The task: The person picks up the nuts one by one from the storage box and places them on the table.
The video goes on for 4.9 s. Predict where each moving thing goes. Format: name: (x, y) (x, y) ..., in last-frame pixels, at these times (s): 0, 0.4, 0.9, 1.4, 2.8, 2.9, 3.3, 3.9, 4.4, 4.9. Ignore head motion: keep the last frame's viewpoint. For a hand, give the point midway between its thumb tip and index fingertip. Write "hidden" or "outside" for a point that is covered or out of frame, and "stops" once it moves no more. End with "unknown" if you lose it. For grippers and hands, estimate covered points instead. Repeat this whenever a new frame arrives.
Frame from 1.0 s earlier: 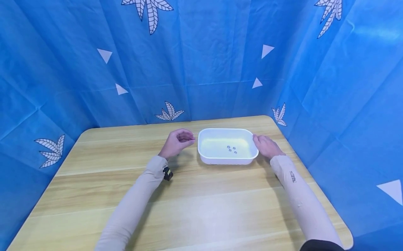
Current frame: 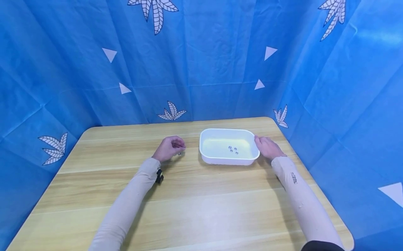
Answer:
left hand: (182, 147) (183, 150) (183, 152) (183, 152) (178, 145) (179, 145) (181, 145) (191, 142) (200, 141) (208, 142)

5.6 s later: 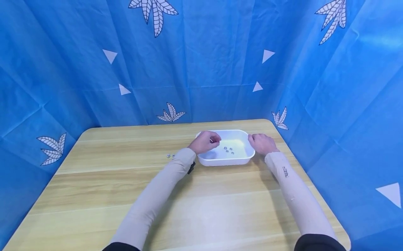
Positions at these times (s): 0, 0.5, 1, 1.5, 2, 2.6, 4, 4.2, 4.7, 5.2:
left hand: (217, 143) (221, 145) (222, 148) (223, 149) (225, 149) (226, 153) (227, 150) (229, 149) (230, 146) (231, 144)

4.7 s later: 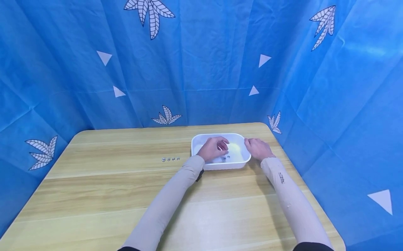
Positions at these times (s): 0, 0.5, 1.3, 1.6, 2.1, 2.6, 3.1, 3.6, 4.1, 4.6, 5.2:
small metal nut: (227, 151) (228, 150) (227, 148) (225, 147) (217, 146) (210, 145) (202, 145) (189, 145) (175, 150) (165, 157) (163, 163)
left hand: (226, 149) (226, 147) (225, 145) (223, 145) (215, 143) (208, 143) (199, 143) (187, 144) (171, 149) (162, 156) (161, 164)

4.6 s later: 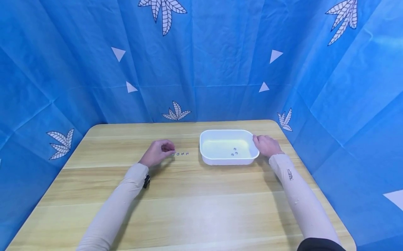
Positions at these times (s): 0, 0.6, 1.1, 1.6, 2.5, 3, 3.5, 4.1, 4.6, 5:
left hand: (172, 151) (170, 158) (172, 159) (171, 157) (186, 145) (208, 143) (220, 148) (225, 150) (227, 151) (232, 153)

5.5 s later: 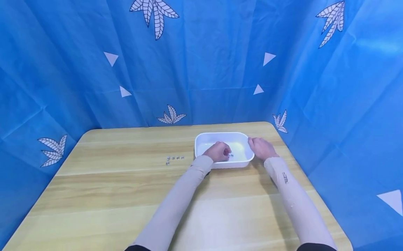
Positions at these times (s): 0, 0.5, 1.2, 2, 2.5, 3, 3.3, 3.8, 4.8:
small metal nut: (229, 157) (229, 157) (230, 155) (231, 149) (228, 146) (225, 144) (220, 143) (208, 141) (183, 149)
left hand: (228, 157) (228, 159) (229, 154) (230, 148) (227, 146) (224, 144) (218, 143) (206, 140) (180, 149)

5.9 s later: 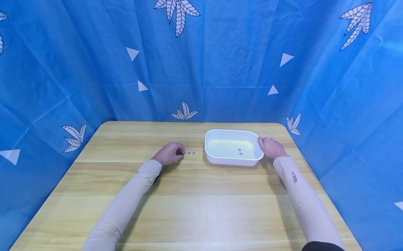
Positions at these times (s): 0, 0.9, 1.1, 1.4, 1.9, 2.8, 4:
left hand: (181, 156) (183, 157) (183, 153) (188, 149) (198, 145) (209, 145) (226, 146)

